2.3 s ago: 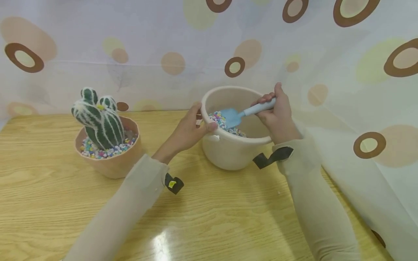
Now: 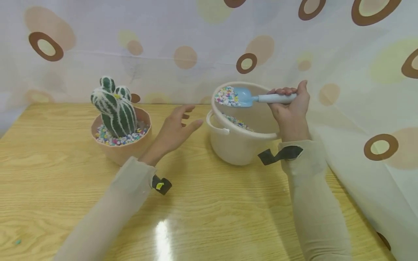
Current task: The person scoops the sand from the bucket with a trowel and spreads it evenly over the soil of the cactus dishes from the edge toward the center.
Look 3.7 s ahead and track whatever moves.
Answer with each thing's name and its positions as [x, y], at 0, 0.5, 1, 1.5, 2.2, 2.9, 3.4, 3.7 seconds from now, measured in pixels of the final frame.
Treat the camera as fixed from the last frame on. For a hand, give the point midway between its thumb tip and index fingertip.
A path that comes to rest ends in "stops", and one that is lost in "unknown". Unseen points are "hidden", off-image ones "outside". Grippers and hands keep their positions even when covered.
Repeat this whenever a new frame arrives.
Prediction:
light blue trowel: [255, 99] [241, 96] [224, 94] [209, 93] [185, 96] [174, 104] [171, 107] [171, 108]
left hand: [204, 113] [191, 116] [181, 125] [176, 134] [167, 142] [141, 151] [111, 133] [109, 126]
right hand: [301, 88] [286, 84] [268, 80] [252, 76] [227, 78] [215, 85] [213, 88] [213, 88]

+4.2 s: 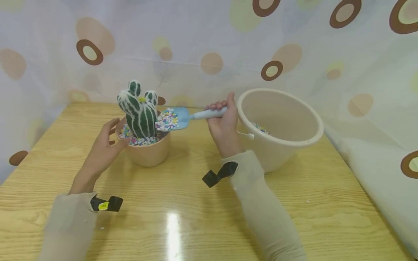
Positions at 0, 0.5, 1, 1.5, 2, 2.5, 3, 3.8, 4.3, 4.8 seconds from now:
light blue trowel: hidden [192, 119] [189, 116] [191, 114] [192, 112] [191, 111] [190, 109] [189, 107] [184, 110] [188, 110]

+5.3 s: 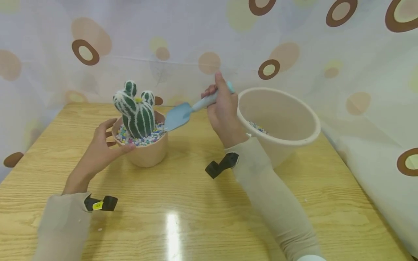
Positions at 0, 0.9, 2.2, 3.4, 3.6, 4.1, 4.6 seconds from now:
light blue trowel: [193, 108] [210, 105] [270, 100] [297, 111] [299, 111] [295, 112] [291, 121]
left hand: [133, 130] [130, 137] [166, 148] [219, 111] [225, 108] [238, 107] [247, 110]
right hand: [222, 81] [247, 79] [318, 81] [337, 92] [335, 91] [321, 90] [291, 102]

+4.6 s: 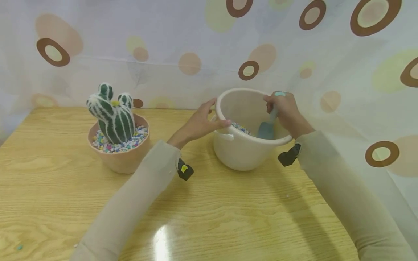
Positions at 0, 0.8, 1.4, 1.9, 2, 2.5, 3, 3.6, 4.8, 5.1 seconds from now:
light blue trowel: [271, 120] [262, 122] [254, 122] [254, 117] [256, 116] [259, 111] [269, 107] [272, 104] [249, 100] [242, 99]
right hand: [271, 102] [267, 100] [262, 98] [286, 94] [289, 94] [297, 95] [309, 95] [311, 97] [289, 91] [281, 89]

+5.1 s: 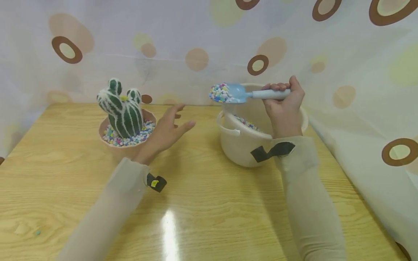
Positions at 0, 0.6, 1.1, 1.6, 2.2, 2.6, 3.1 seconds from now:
light blue trowel: [250, 94] [231, 92] [216, 94] [201, 93] [188, 98] [181, 101] [179, 107]
left hand: [195, 113] [187, 116] [182, 124] [172, 135] [135, 138] [123, 131] [115, 132]
right hand: [291, 84] [273, 80] [256, 79] [241, 78] [226, 81] [220, 84] [217, 89]

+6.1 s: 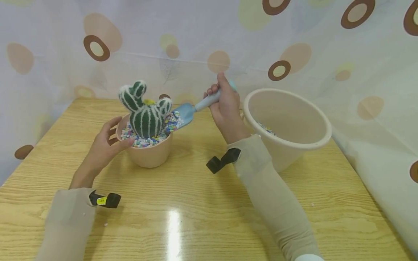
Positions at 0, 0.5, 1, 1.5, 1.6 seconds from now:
right hand: [225, 78] [221, 72] [216, 76] stops

